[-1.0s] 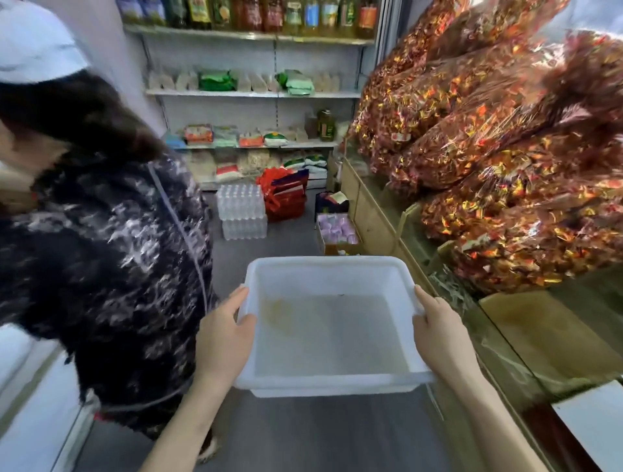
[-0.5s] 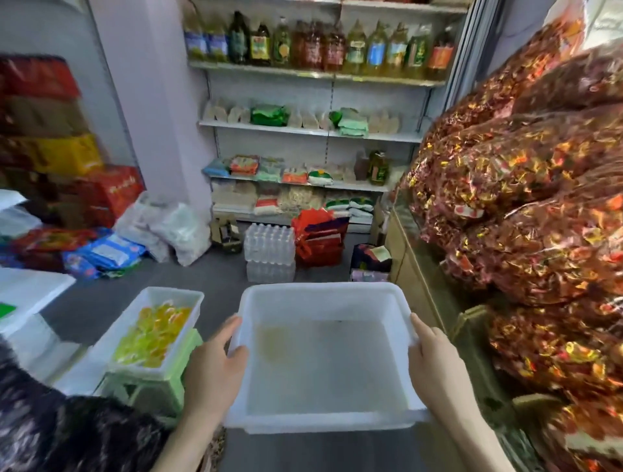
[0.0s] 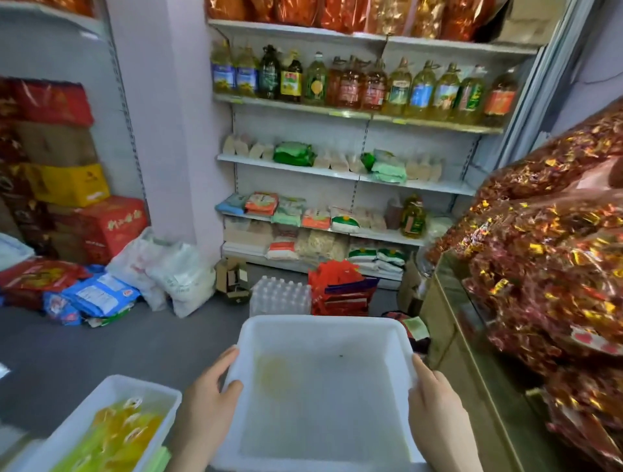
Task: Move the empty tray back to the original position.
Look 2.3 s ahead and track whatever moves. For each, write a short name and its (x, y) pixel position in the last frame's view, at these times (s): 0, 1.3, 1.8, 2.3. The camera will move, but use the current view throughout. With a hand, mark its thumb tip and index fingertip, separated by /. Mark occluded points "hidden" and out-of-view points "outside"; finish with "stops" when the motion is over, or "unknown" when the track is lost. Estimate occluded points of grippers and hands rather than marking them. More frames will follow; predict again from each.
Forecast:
empty white plastic tray: (321, 397) (283, 234) (285, 251) (283, 277)
left hand: (237, 383)/(242, 345) (254, 229)/(255, 219) (258, 254)/(263, 245) (264, 276)/(266, 267)
right hand: (421, 383)/(418, 350) (316, 235)/(320, 231) (308, 256)/(305, 249) (303, 287)/(305, 283)

